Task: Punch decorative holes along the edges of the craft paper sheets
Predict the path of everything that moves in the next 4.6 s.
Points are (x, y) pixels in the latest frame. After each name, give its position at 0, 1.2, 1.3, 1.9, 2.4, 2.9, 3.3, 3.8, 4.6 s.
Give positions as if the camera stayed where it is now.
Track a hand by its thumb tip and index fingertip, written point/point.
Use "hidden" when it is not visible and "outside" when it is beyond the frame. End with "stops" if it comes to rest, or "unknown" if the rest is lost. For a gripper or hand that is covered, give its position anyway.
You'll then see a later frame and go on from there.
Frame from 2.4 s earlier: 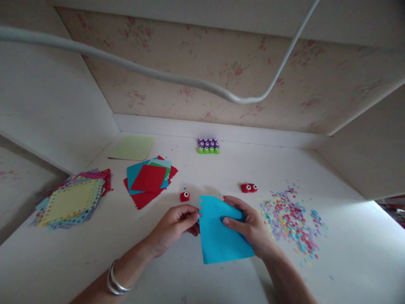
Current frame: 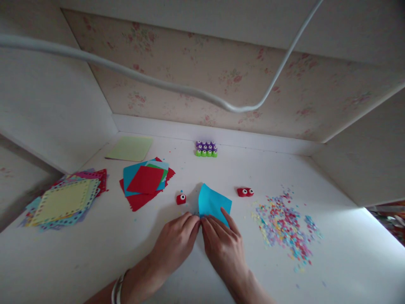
blue craft paper sheet: (214, 208) (206, 210) (206, 211) (205, 213) (205, 207) stops
red craft punch: (181, 198) (181, 198) (181, 198) (181, 198) (180, 201) (216, 206) (261, 196) (256, 193) (256, 193)
left hand: (197, 223)/(200, 228) (201, 236)/(202, 241) (202, 243)/(204, 247) (199, 235)/(202, 229) (182, 205)/(182, 200) (192, 218)/(194, 208) (193, 222)/(198, 219) (190, 217)/(195, 210) (180, 212)/(191, 208)
right hand: (209, 226)/(198, 221) (205, 239)/(200, 238) (206, 246)/(203, 243) (247, 230)/(244, 224) (228, 215)/(222, 204) (220, 205)/(216, 200) (262, 194)/(260, 190) (262, 187)/(260, 185) (210, 155)/(212, 154)

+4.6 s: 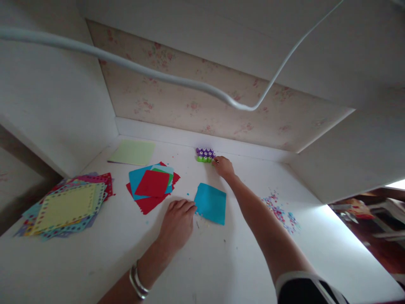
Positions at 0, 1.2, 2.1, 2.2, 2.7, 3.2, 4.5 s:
blue craft paper sheet: (211, 203) (216, 203) (212, 202) (212, 205) (216, 214) (218, 205) (214, 211)
green craft punch: (214, 160) (224, 203) (202, 214) (200, 214) (199, 212) (196, 210) (199, 209)
left hand: (191, 212)/(200, 209) (201, 214)/(204, 209) (201, 219)/(204, 210) (201, 217)/(203, 209) (200, 214)/(202, 207) (193, 212)/(197, 205) (197, 214)/(199, 204)
right hand: (211, 161)/(212, 160) (225, 206)/(220, 202) (220, 203)/(217, 193) (219, 205)/(218, 193) (222, 212)/(225, 208) (224, 205)/(222, 205) (220, 213)/(219, 207)

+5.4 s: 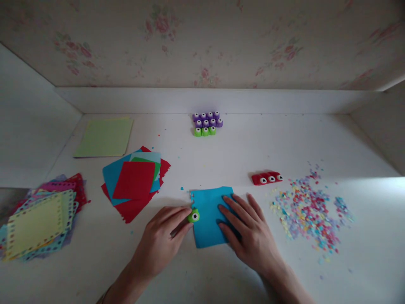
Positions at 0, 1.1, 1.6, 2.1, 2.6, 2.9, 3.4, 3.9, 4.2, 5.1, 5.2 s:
green craft punch: (194, 216) (194, 214) (193, 214) (179, 216) (206, 244) (223, 247) (285, 166) (279, 167) stops
green craft punch: (213, 131) (213, 131) (213, 131) (213, 131) (213, 131) (213, 131) (213, 131) (213, 131) (213, 131) (185, 200) (187, 201)
left hand: (190, 223)/(193, 210) (201, 209)/(200, 209) (201, 209)/(198, 215) (176, 222)/(180, 208) (199, 250)/(206, 227) (205, 256)/(209, 234) (195, 252)/(206, 243) (195, 252)/(205, 241) (198, 251)/(207, 239) (187, 235)/(195, 227) (181, 223)/(186, 211)
right hand: (224, 225)/(218, 208) (225, 225)/(219, 208) (225, 226)/(218, 208) (225, 225)/(219, 209) (215, 261)/(205, 243) (234, 257)/(225, 238) (286, 167)/(287, 163) (293, 156)/(286, 155) (227, 141)/(223, 133) (186, 208)/(176, 197) (191, 210)/(184, 196)

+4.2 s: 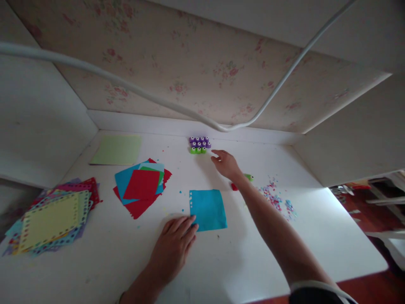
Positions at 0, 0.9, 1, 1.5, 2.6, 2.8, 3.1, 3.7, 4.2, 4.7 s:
green craft punch: (204, 151) (184, 199) (185, 199) (186, 202) (188, 205) (189, 207) (189, 209) (190, 206) stops
left hand: (194, 235)/(201, 226) (187, 220)/(193, 214) (183, 213)/(186, 203) (187, 206)/(188, 198) (187, 209)/(187, 201) (188, 211)/(189, 202) (188, 214)/(189, 203) (188, 211)/(188, 203) (188, 211)/(188, 203) (193, 202)/(192, 202)
right hand: (215, 157)/(212, 151) (187, 201)/(180, 194) (191, 202)/(186, 192) (217, 213)/(223, 200) (217, 203)/(217, 207) (216, 203)/(216, 208) (215, 208)/(221, 193) (210, 218)/(208, 204) stops

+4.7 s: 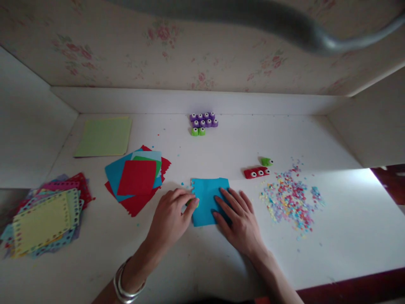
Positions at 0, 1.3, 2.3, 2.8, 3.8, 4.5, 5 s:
blue craft paper sheet: (211, 201) (209, 210) (209, 210) (209, 210) (209, 210) (214, 206) (215, 209)
green craft punch: (192, 203) (187, 222) (258, 163) stops
green craft punch: (202, 132) (202, 132) (202, 132) (202, 132) (181, 212) (181, 214) (184, 214)
left hand: (196, 200)/(196, 198) (187, 227)/(188, 210) (185, 230)/(186, 228) (190, 233)/(197, 222) (174, 220)/(175, 209) (184, 218)/(183, 206) (184, 220)/(184, 207)
right hand: (218, 213)/(215, 198) (212, 226)/(206, 207) (260, 162)/(258, 160) (205, 143)/(203, 132) (180, 219)/(168, 204) (220, 204)/(221, 189) (223, 205)/(223, 193)

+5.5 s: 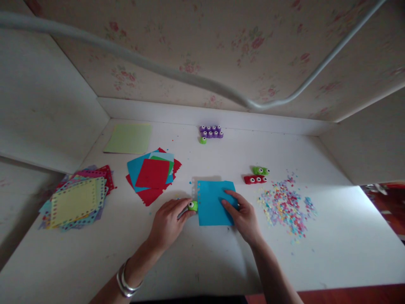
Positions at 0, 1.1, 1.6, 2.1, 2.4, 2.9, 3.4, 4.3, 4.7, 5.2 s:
green craft punch: (193, 206) (193, 206) (194, 206) (194, 206) (194, 210) (194, 209) (194, 205) (181, 207) (185, 224) (214, 233)
left hand: (194, 212)/(192, 201) (195, 212)/(193, 202) (194, 213)/(193, 202) (194, 213)/(193, 202) (196, 216)/(194, 203) (192, 216)/(194, 206) (196, 208)/(196, 205) (180, 208)/(181, 203) (184, 229)/(187, 214) (191, 240)/(195, 234)
right hand: (223, 201)/(224, 193) (223, 201)/(224, 193) (223, 201)/(224, 193) (222, 201)/(222, 194) (220, 206)/(220, 194) (213, 217)/(210, 204) (213, 217)/(210, 203) (213, 217)/(211, 203) (207, 233)/(201, 216) (218, 237)/(215, 227)

